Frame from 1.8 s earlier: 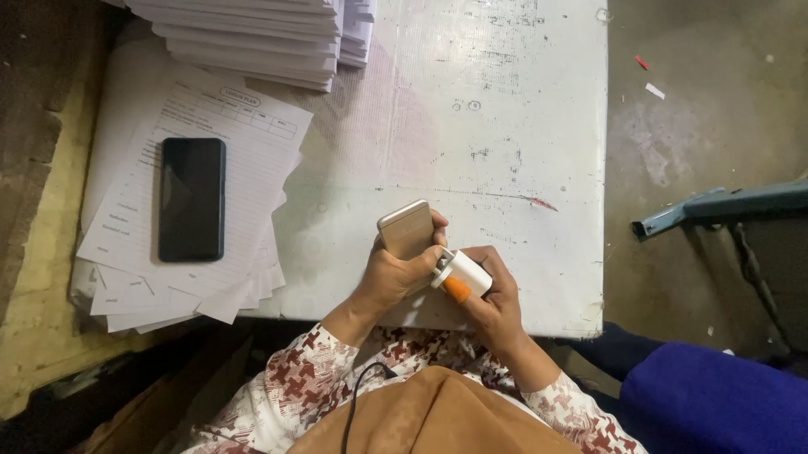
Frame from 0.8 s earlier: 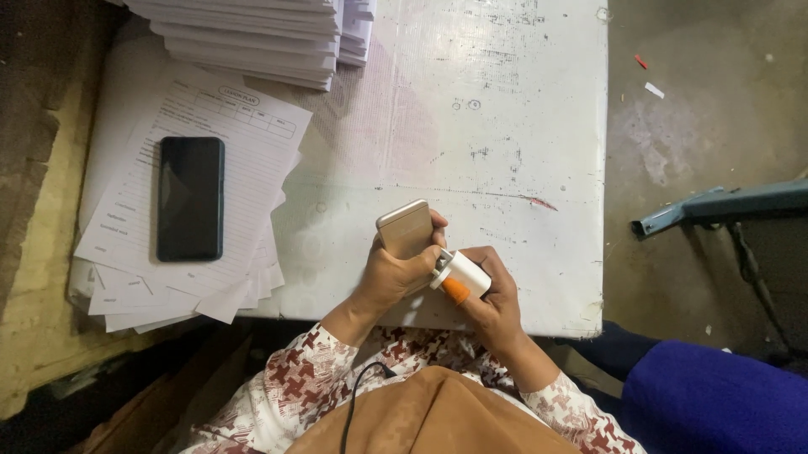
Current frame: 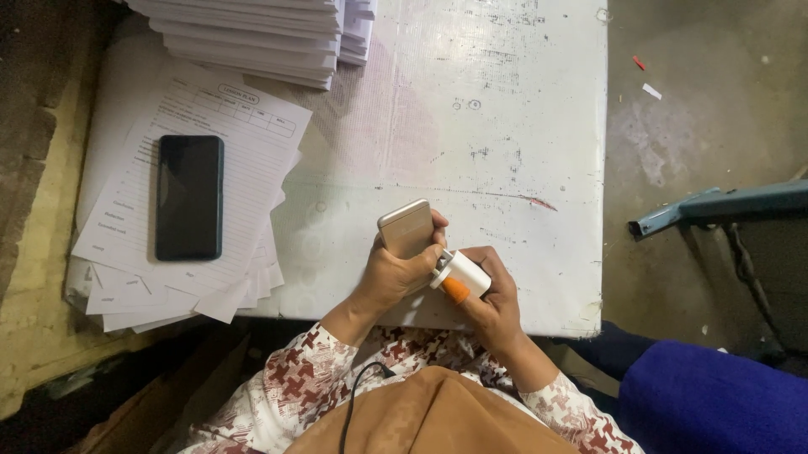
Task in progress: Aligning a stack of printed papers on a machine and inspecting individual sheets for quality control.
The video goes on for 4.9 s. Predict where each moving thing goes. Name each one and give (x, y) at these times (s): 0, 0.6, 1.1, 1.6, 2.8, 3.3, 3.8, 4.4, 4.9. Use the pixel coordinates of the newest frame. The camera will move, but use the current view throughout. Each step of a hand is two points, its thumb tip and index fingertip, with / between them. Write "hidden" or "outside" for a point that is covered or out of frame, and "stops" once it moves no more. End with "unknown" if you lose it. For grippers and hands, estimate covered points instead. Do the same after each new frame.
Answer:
gold smartphone: (412, 242) (407, 242) (399, 241) (400, 254) (405, 256) (403, 246) (400, 249) (393, 244) (394, 243)
white charger plug: (463, 274) (463, 274) (475, 273) (480, 276) (475, 270) (478, 268) (473, 273) stops
left hand: (447, 254)/(447, 228) (436, 245)/(442, 224) (419, 231)/(425, 213) (435, 245)/(432, 223) (429, 244)/(436, 227) (428, 232)/(432, 216) (416, 229)/(429, 212) (389, 211)/(416, 211) (394, 213)/(416, 215)
right hand: (447, 281)/(455, 259) (448, 282)/(455, 261) (461, 277)/(461, 261) (470, 279)/(468, 265) (463, 278)/(464, 261) (465, 276)/(466, 260) (460, 282)/(462, 263) (463, 280)/(464, 259) (453, 290)/(457, 265)

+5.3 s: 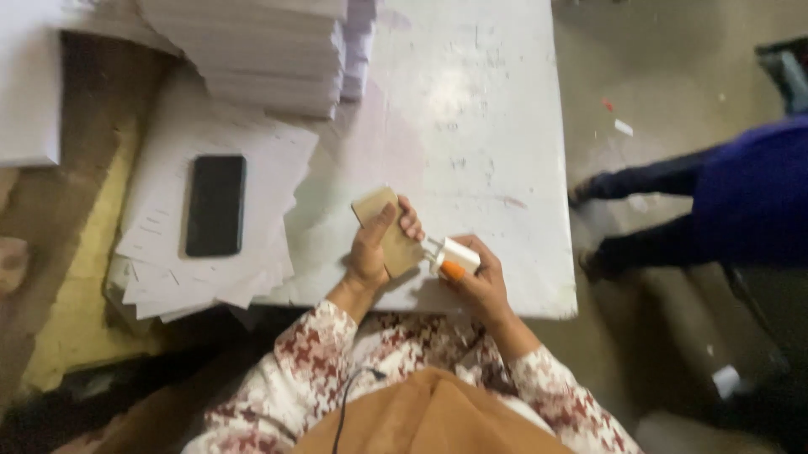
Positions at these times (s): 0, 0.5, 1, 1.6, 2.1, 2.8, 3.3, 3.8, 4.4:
gold smartphone: (389, 232) (387, 233) (386, 233) (382, 228) (381, 226) (383, 226) (386, 225) (392, 228) (368, 233)
white charger plug: (457, 256) (455, 259) (453, 259) (448, 263) (426, 282) (468, 241) stops
left hand: (390, 203)/(407, 205) (401, 213)/(408, 209) (400, 213)/(405, 207) (386, 204)/(398, 200) (364, 196)/(392, 196) (358, 194)/(393, 196) (346, 196)/(401, 191) (358, 195)/(412, 192) (355, 198)/(387, 212)
right hand: (439, 265)/(445, 250) (438, 266)/(442, 253) (438, 265)/(441, 251) (430, 272)/(437, 251) (415, 298)/(419, 277) (469, 250)/(468, 228) (480, 243)/(474, 225) (495, 238)/(478, 222) (491, 241)/(474, 224)

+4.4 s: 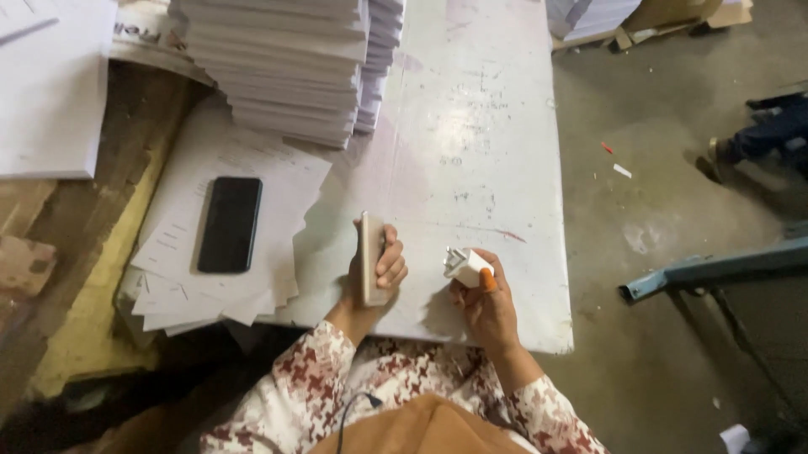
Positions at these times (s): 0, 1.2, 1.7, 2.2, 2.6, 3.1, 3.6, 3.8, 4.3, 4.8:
gold smartphone: (372, 259) (396, 235) (399, 241) (398, 240) (404, 255) (406, 260) (404, 257) (403, 258) (403, 251) (404, 246)
white charger plug: (470, 267) (470, 261) (468, 268) (477, 258) (473, 260) (462, 267) (461, 267) (460, 266) (452, 272) (451, 272)
left hand: (361, 225)/(391, 239) (380, 217)/(394, 222) (399, 235)/(396, 214) (388, 231)/(398, 204) (419, 252)/(425, 218) (435, 268)/(432, 225) (434, 263)/(431, 223) stops
right hand: (490, 269)/(474, 253) (489, 262)/(474, 248) (487, 269)/(470, 255) (490, 264)/(482, 247) (497, 262)/(477, 248) (470, 276)/(466, 256) (471, 275)/(463, 256) (468, 276)/(465, 263) (442, 286)/(456, 267) (443, 290)/(463, 260)

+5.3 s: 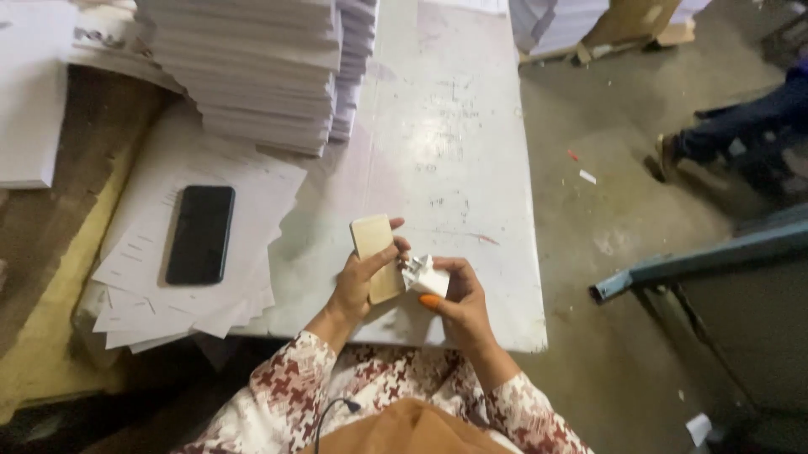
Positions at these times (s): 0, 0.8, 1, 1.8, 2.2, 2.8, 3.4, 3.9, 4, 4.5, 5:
gold smartphone: (376, 257) (379, 259) (381, 259) (381, 259) (383, 258) (380, 259) (380, 260) (387, 260) (392, 262) (443, 299) (446, 309)
white charger plug: (428, 277) (441, 269) (443, 268) (459, 267) (457, 269) (458, 270) (456, 269) (462, 268) (466, 268) (467, 293) (479, 318)
left hand: (398, 249)/(400, 221) (341, 228)/(403, 220) (345, 226)/(405, 221) (361, 231)/(394, 229) (364, 230)/(395, 229) (362, 233)/(396, 235) (373, 240)/(396, 241) (395, 248)/(400, 239) (403, 249)/(402, 238) (458, 306)/(450, 267) (467, 298)/(456, 281)
right hand: (414, 300)/(436, 268) (431, 288)/(451, 259) (431, 288)/(450, 258) (478, 264)/(457, 254) (478, 267)/(456, 259) (468, 272)/(457, 258) (467, 270)/(455, 257) (470, 271)/(462, 262) (474, 274)/(464, 261) (465, 307)/(474, 289) (476, 339)/(477, 322)

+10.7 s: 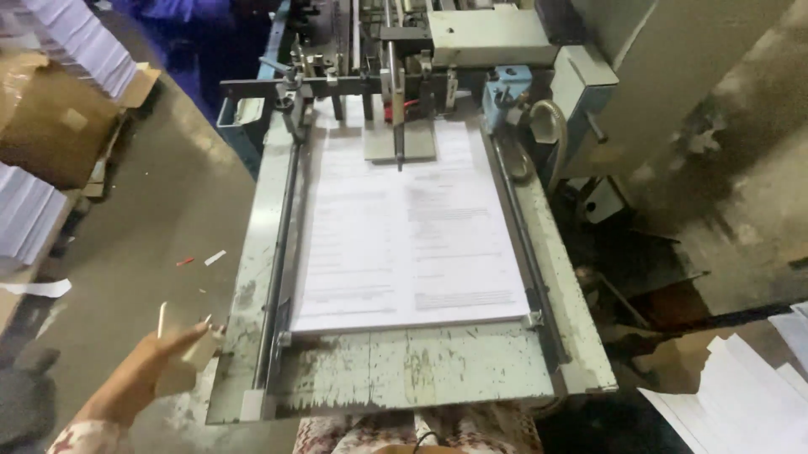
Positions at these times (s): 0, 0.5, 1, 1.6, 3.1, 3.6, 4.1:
gold smartphone: (164, 338) (171, 395) (367, 394) (414, 326) (740, 406) (735, 399) (735, 399)
white charger plug: (199, 347) (201, 393) (403, 428) (492, 384) (738, 431) (749, 429) hidden
left hand: (206, 329)/(221, 337) (199, 376)/(213, 376) (402, 420)/(391, 378) (422, 322)/(439, 319) unknown

